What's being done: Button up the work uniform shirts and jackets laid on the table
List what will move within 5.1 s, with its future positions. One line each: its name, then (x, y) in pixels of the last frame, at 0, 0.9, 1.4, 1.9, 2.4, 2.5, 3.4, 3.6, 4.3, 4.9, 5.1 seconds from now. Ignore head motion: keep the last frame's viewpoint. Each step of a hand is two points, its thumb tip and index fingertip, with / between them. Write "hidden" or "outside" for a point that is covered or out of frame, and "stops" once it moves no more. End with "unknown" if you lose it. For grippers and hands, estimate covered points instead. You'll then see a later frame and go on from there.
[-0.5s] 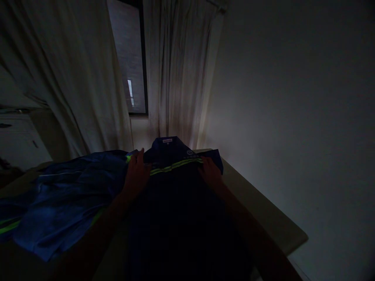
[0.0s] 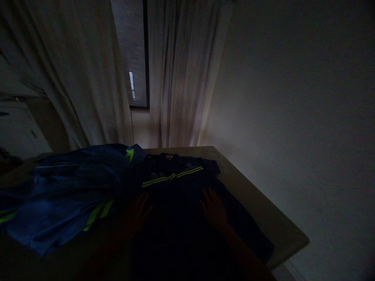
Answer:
navy short-sleeved work shirt with green stripes: (182, 212) (182, 217) (184, 207) (184, 202) stops
left hand: (151, 208)/(149, 195) (166, 205)/(167, 193) (178, 192)/(178, 186) (179, 193)/(184, 188) (179, 194)/(185, 186) (179, 193)/(186, 185) (181, 196)/(188, 186) (180, 197)/(188, 186) (180, 193)/(186, 186) (180, 196)/(187, 187) (180, 193)/(185, 185)
right hand: (201, 201)/(203, 191) (183, 214)/(185, 197) (184, 190)/(181, 188) (184, 192)/(184, 191) (186, 189)/(183, 189) stops

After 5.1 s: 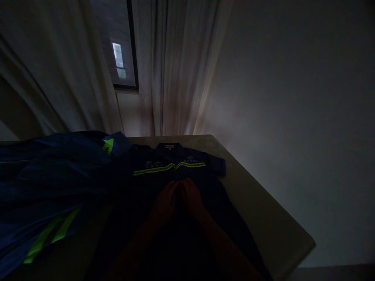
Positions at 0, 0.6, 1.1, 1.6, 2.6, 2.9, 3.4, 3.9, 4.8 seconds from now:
navy short-sleeved work shirt with green stripes: (179, 206) (179, 206) (179, 206) (179, 207) (179, 206) (179, 207) (176, 199) stops
left hand: (173, 193)/(179, 183) (174, 194)/(180, 183) (173, 196)/(181, 182) (171, 194)/(179, 185) (172, 193)/(179, 182) (173, 194)/(181, 184) (173, 180)/(173, 170) (179, 187)/(177, 188) (179, 183)/(180, 190)
right hand: (180, 186)/(176, 186) (182, 184)/(178, 187) (182, 184)/(178, 188) (180, 186)/(177, 188) (180, 186)/(176, 187) (182, 185)/(181, 187) (180, 176)/(179, 175) (181, 197)/(179, 197) (184, 199)/(185, 197)

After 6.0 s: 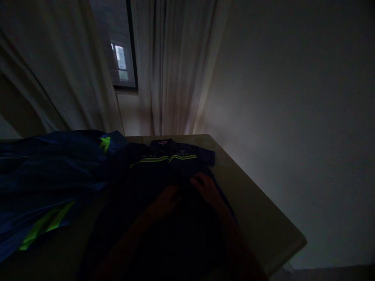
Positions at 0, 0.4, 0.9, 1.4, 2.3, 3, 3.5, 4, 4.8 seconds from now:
navy short-sleeved work shirt with green stripes: (173, 195) (173, 202) stops
left hand: (181, 196)/(184, 192) (184, 227)/(193, 205) (190, 221)/(196, 205) (185, 211)/(187, 207) (169, 186)/(172, 186) stops
right hand: (191, 184)/(192, 181) (196, 184)/(199, 183) (183, 193)/(181, 182) (178, 182)/(176, 183) (175, 186)/(173, 184) (176, 183)/(174, 183) (175, 183)/(173, 182) (177, 181)/(176, 184) (179, 184)/(175, 182)

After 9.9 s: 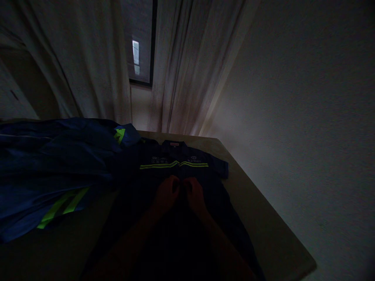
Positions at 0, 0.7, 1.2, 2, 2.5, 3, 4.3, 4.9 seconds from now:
left hand: (178, 185)/(179, 181) (176, 185)/(180, 187) (179, 184)/(179, 182) (176, 188)/(181, 187) (178, 187)/(180, 185) (179, 181)/(180, 174) (178, 201)/(180, 205) (176, 202)/(179, 204)
right hand: (187, 184)/(182, 183) (184, 185)/(181, 184) (184, 185)/(182, 185) (183, 183)/(181, 185) (184, 184)/(182, 185) (180, 191)/(184, 189) (186, 202)/(183, 201) (186, 199)/(182, 201)

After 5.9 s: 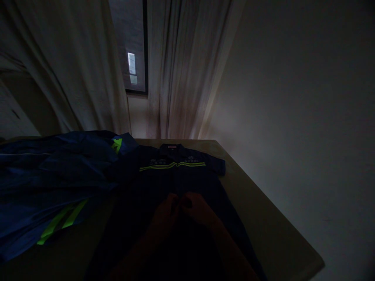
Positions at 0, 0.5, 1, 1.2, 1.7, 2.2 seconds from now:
navy short-sleeved work shirt with green stripes: (179, 203) (179, 203) (178, 204) (178, 205) (175, 212) (175, 209)
left hand: (178, 203)/(179, 201) (178, 207)/(181, 204) (177, 204)/(179, 205) (178, 203)/(179, 203) (185, 225)/(184, 228) (181, 251)/(190, 250)
right hand: (183, 207)/(180, 204) (183, 202)/(181, 203) (186, 193)/(183, 196) (181, 208)/(188, 210) (207, 253)/(202, 233) (194, 263)/(191, 236)

